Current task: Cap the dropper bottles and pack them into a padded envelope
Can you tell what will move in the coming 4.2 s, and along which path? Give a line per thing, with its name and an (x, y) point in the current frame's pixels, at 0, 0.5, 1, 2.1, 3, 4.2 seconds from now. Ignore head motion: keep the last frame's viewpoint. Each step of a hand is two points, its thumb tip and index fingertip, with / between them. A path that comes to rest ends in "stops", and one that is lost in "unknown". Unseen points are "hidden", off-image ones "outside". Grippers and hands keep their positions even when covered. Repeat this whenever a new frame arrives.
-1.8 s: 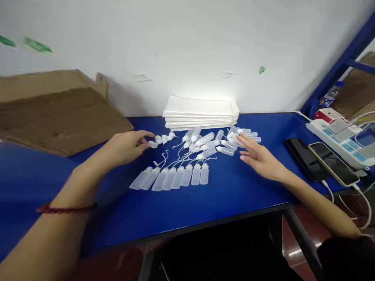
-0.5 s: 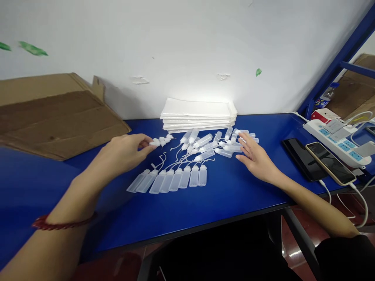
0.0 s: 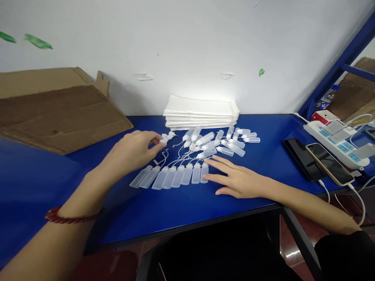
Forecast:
translucent dropper bottle: (204, 173) (204, 173) (200, 179) (206, 180) (210, 169) (215, 159)
white nozzle cap: (163, 142) (177, 147) (180, 147) (186, 149) (198, 157) (203, 159)
left hand: (165, 143)/(162, 143) (179, 147)/(175, 148) (183, 147)/(179, 150) (188, 150)/(184, 152) (204, 159)/(206, 159) (204, 161)/(204, 167)
right hand: (216, 194)/(204, 179) (202, 189)/(202, 158) (204, 184)/(205, 169) (196, 195)/(198, 166) (206, 190)/(200, 158) (222, 156)/(207, 158)

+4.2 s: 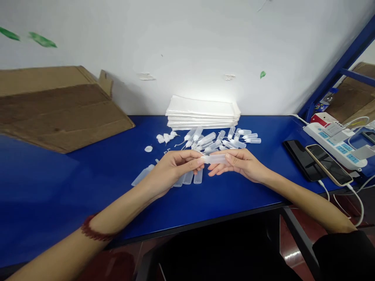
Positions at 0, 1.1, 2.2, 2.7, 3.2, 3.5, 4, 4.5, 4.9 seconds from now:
translucent dropper bottle: (217, 158) (220, 177) (224, 176) (225, 174) (225, 176) (226, 177) (227, 178) (227, 178) (224, 171)
white nozzle cap: (204, 159) (211, 178) (215, 177) (213, 176) (213, 177) (213, 179) (215, 181) (214, 182) (212, 173)
left hand: (205, 161)/(205, 167) (215, 182)/(217, 182) (216, 176)/(211, 186) (215, 180)/(217, 175) (215, 180)/(216, 183) (215, 181)/(213, 187) (216, 182)/(217, 182) (219, 184)/(218, 186) (215, 174)/(213, 183)
right hand: (224, 156)/(208, 158) (212, 178)/(217, 188) (215, 174)/(219, 179) (213, 177)/(216, 180) (213, 179)/(218, 182) (213, 179)/(218, 184) (212, 182)/(219, 185) (212, 183)/(221, 185) (218, 177)/(214, 174)

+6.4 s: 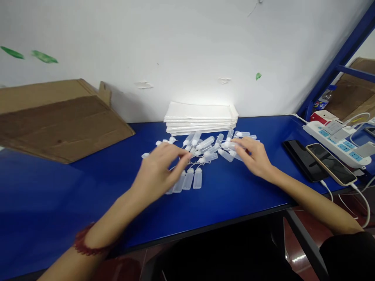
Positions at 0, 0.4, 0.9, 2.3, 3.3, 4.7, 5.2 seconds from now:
translucent dropper bottle: (197, 179) (197, 179) (197, 179) (198, 178) (210, 175) (221, 185) (224, 186)
white nozzle cap: (145, 155) (145, 155) (145, 155) (151, 158) (157, 144) (206, 183) (209, 188)
left hand: (190, 155)/(189, 160) (141, 141)/(141, 143) (145, 150)/(138, 152) (157, 155)/(148, 159) (164, 141)/(159, 143) (213, 181)/(214, 179) (210, 183)/(218, 181)
right hand: (235, 146)/(228, 143) (237, 144)/(229, 134) (231, 151)/(227, 144) (193, 195)/(197, 170) (216, 183)/(202, 170) (213, 185)/(211, 191) (214, 179)/(210, 189)

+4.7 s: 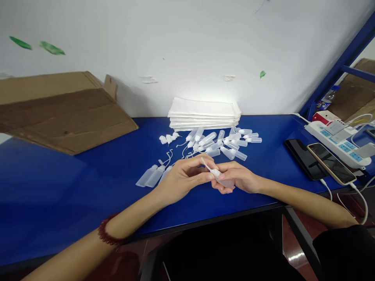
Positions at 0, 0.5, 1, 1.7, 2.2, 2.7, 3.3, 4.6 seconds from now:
translucent dropper bottle: (224, 180) (227, 180) (226, 179) (225, 183) (226, 179) (226, 183) (225, 180) (219, 169)
left hand: (217, 175)/(217, 173) (213, 177)/(221, 175) (211, 175)/(220, 176) (214, 180)/(216, 180) (214, 178)/(219, 176) (214, 180)/(219, 177) (213, 177)/(213, 181) (214, 173)/(214, 175)
right hand: (217, 179)/(214, 185) (218, 173)/(213, 183) (217, 171)/(215, 184) (214, 178)/(215, 179) (213, 172)/(218, 178) (214, 176)/(218, 183) (212, 174)/(210, 172) (216, 158)/(222, 164)

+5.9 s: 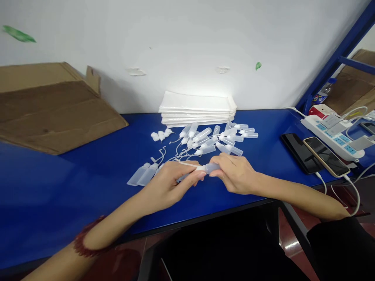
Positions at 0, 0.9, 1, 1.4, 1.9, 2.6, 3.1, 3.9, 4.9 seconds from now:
translucent dropper bottle: (212, 168) (216, 147) (225, 143) hidden hidden hidden hidden hidden hidden
translucent dropper bottle: (185, 175) (185, 175) (185, 175) (185, 175) (185, 175) (185, 175) (185, 174) (217, 162) (208, 174)
white nozzle cap: (201, 169) (207, 148) (216, 142) hidden hidden hidden hidden hidden hidden
white nozzle cap: hidden hidden hidden hidden (168, 137) (171, 139) (168, 135) (200, 150) (205, 159)
left hand: (204, 170)/(194, 189) (185, 146)/(184, 148) (168, 136)/(167, 137) unknown
right hand: (209, 172)/(208, 167) (220, 150)/(216, 145) (222, 146)/(221, 142) (225, 141)/(224, 141) (220, 148)/(221, 146) (177, 191)/(188, 161) (177, 184)/(192, 165) (215, 171)/(209, 147) (213, 173)/(204, 167)

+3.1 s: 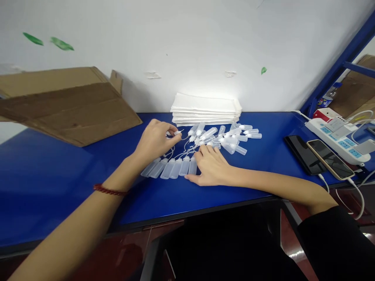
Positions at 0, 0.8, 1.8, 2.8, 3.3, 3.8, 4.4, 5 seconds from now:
translucent dropper bottle: (193, 167) (222, 154) (218, 163) (221, 171) (224, 173) (224, 165) (228, 161) (226, 161)
white nozzle cap: (178, 133) (206, 147) (212, 154) (214, 165) (213, 168) (213, 163) (215, 160) (215, 160)
left hand: (180, 134)/(178, 136) (210, 147)/(209, 149) (213, 157)/(212, 158) (214, 163)/(218, 166) (213, 170)/(220, 164) (216, 163)/(214, 170) (216, 159)/(215, 174) (211, 157)/(212, 154)
right hand: (184, 179)/(198, 162) (219, 166)/(215, 144) (219, 166)/(210, 162) (221, 173)/(212, 170) (221, 174)/(213, 169) (222, 168)/(215, 164) (222, 164)/(219, 158) (223, 164)/(212, 159)

